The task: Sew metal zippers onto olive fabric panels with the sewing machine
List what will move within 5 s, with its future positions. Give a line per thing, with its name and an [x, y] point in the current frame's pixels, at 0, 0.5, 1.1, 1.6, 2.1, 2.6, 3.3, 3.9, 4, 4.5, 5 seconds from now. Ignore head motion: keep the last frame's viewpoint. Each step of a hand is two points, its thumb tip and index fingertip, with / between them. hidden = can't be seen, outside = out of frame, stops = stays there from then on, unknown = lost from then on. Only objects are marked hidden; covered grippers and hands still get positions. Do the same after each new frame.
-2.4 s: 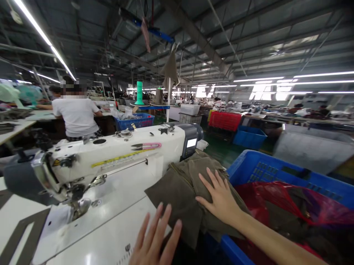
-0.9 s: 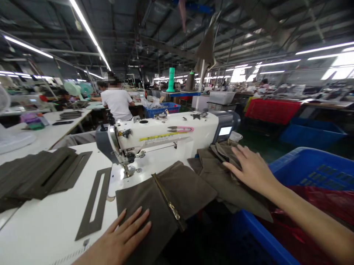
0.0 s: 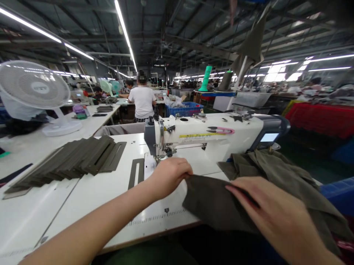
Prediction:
olive fabric panel with metal zipper: [217, 202] [187, 209] [185, 196] [182, 194] [180, 191] [179, 189] [183, 196] [187, 196] [187, 195] [186, 186] [188, 190]
slotted olive zipper facing strip: [137, 174] [137, 174] [137, 174] [137, 174] [135, 195] [140, 209] [136, 210] [166, 203] [166, 202] [161, 195] [165, 198]
left hand: [188, 174]/[191, 177] [170, 217]/[167, 187] [173, 227]/[163, 177] [174, 229]/[165, 178] [133, 250]/[136, 198] [123, 237]/[141, 207] [128, 191]/[139, 183] [158, 186]/[165, 181] stops
right hand: [241, 199]/[232, 189] [188, 191]/[191, 182] [184, 162]/[187, 164] [168, 187]/[165, 173] [169, 202]/[162, 208] [169, 202]/[166, 216] [168, 190]/[163, 177] [173, 189]/[163, 177] [172, 189]/[164, 177] [166, 184]/[162, 171] [171, 190]/[164, 177]

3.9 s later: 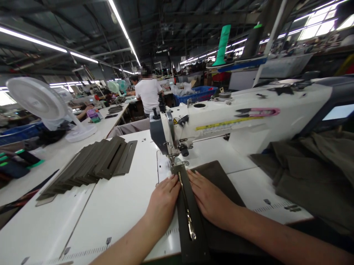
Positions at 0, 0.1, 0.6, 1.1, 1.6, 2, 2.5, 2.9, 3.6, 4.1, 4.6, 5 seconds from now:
olive fabric panel with metal zipper: [213, 202] [213, 201] [209, 189] [214, 194] [203, 182] [202, 176] [200, 179] [202, 181] [203, 181] [203, 178] [204, 177] [202, 170]
slotted olive zipper facing strip: [187, 210] [188, 206] [188, 193] [190, 199] [180, 190] [177, 183] [179, 184] [179, 185] [181, 187] [178, 181] [179, 184] [178, 173]
left hand: [175, 190]/[183, 183] [175, 190]/[183, 184] [173, 191]/[180, 182] [175, 189]/[183, 183] [173, 179]/[178, 176] [175, 175]/[179, 172] [173, 172]/[179, 171] [173, 174]/[179, 172] [174, 173]/[178, 171] [169, 177]/[176, 170] [175, 189]/[180, 184] [176, 178]/[179, 177]
right hand: [193, 193]/[180, 179] [192, 194]/[180, 178] [185, 188]/[177, 172] [192, 195]/[180, 178] [186, 186]/[174, 172] [186, 181]/[176, 169] [188, 182]/[175, 168] [187, 182]/[175, 167] [184, 176]/[174, 165] [187, 211]/[181, 210] [189, 214]/[183, 213] [186, 195]/[178, 197]

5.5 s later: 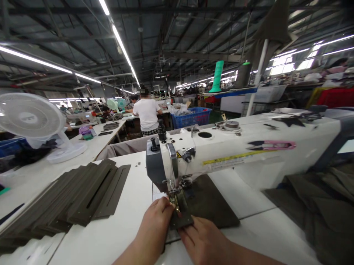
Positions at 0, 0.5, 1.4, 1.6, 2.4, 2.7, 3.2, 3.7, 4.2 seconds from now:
olive fabric panel with metal zipper: [206, 202] [206, 197] [205, 196] [207, 197] [207, 198] [203, 205] [205, 199] [205, 193] [203, 192]
slotted olive zipper facing strip: [179, 206] [180, 209] [177, 201] [178, 202] [179, 202] [176, 212] [179, 205] [180, 200] [176, 200]
left hand: [170, 210]/[176, 210] [168, 213]/[175, 217] [182, 226]/[183, 231] [182, 225]/[183, 233] [182, 231]/[185, 232] [172, 247]/[172, 224] [174, 237]/[183, 229] [175, 221]/[182, 216] [173, 220]/[179, 216]
right hand: [184, 235]/[178, 235] [179, 222]/[177, 209] [184, 199]/[184, 203] [185, 193]/[186, 199] [184, 188]/[185, 190] [189, 243]/[179, 232] [191, 248]/[176, 235] [188, 229]/[176, 222] [190, 216]/[180, 208]

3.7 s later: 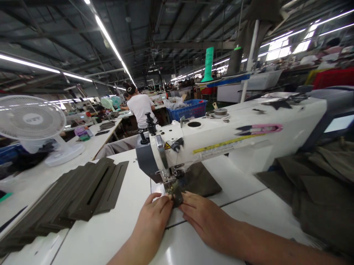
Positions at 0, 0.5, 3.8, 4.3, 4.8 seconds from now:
olive fabric panel with metal zipper: [198, 181] [196, 180] [193, 233] [200, 212] [209, 213]
slotted olive zipper facing strip: [175, 190] [172, 190] [185, 203] [198, 192] [199, 191]
left hand: [170, 209]/[177, 204] [168, 208]/[175, 205] [164, 228]/[167, 247] outside/[249, 240] [169, 210]/[172, 204]
right hand: [183, 216]/[172, 210] [186, 204]/[176, 197] unknown

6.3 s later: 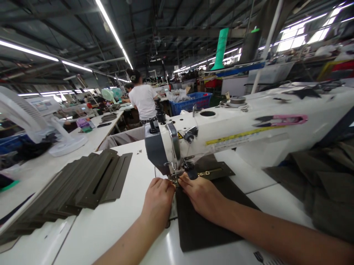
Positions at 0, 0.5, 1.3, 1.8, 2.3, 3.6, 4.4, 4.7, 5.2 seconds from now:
olive fabric panel with metal zipper: [207, 197] [208, 199] [207, 202] [191, 230] [192, 254] [222, 211] [223, 218] [224, 221] [215, 217]
slotted olive zipper facing strip: [202, 173] [203, 173] [204, 173] [196, 224] [196, 213] [188, 214] [191, 229] [193, 229] [193, 231]
left hand: [173, 188]/[174, 191] [170, 188]/[175, 188] [172, 185]/[175, 186] [177, 228]/[188, 221] [181, 215]/[191, 212] [174, 242]/[183, 242] [179, 219]/[187, 205] [179, 222]/[186, 207] [179, 219]/[182, 205]
right hand: [186, 187]/[176, 183] [184, 182]/[177, 185] [187, 184]/[186, 184] [218, 247]/[222, 262] [204, 239]/[219, 244] [196, 176]/[194, 168] [207, 170]/[210, 172] [207, 163]/[210, 165] [190, 199]/[182, 188]

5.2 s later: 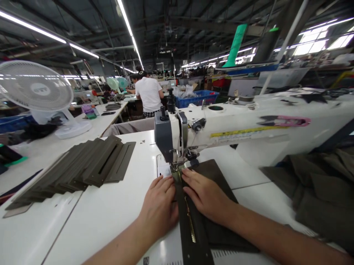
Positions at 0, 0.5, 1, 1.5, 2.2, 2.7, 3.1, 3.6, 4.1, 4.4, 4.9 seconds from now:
olive fabric panel with metal zipper: [210, 202] [213, 202] [213, 200] [209, 194] [208, 193] [206, 185] [203, 177] [202, 175] [202, 175] [204, 175] [204, 174]
slotted olive zipper facing strip: [189, 212] [187, 213] [188, 210] [189, 207] [189, 207] [186, 197] [184, 189] [182, 186] [183, 187] [184, 188] [181, 184]
left hand: [177, 201]/[181, 191] [176, 193]/[184, 188] [177, 190]/[184, 185] [174, 199]/[184, 194] [177, 204]/[187, 199] [177, 194]/[184, 190] [175, 185]/[182, 180] [174, 191]/[181, 183] [174, 191]/[182, 183] [171, 196]/[181, 186] [171, 196]/[182, 187]
right hand: [189, 185]/[182, 176] [185, 187]/[180, 175] [187, 184]/[180, 173] [189, 200]/[183, 193] [190, 196]/[179, 186] [188, 189]/[178, 179] [185, 179]/[177, 173] [184, 169]/[181, 171] [181, 165]/[183, 169] [183, 176]/[181, 173] [185, 206]/[179, 181]

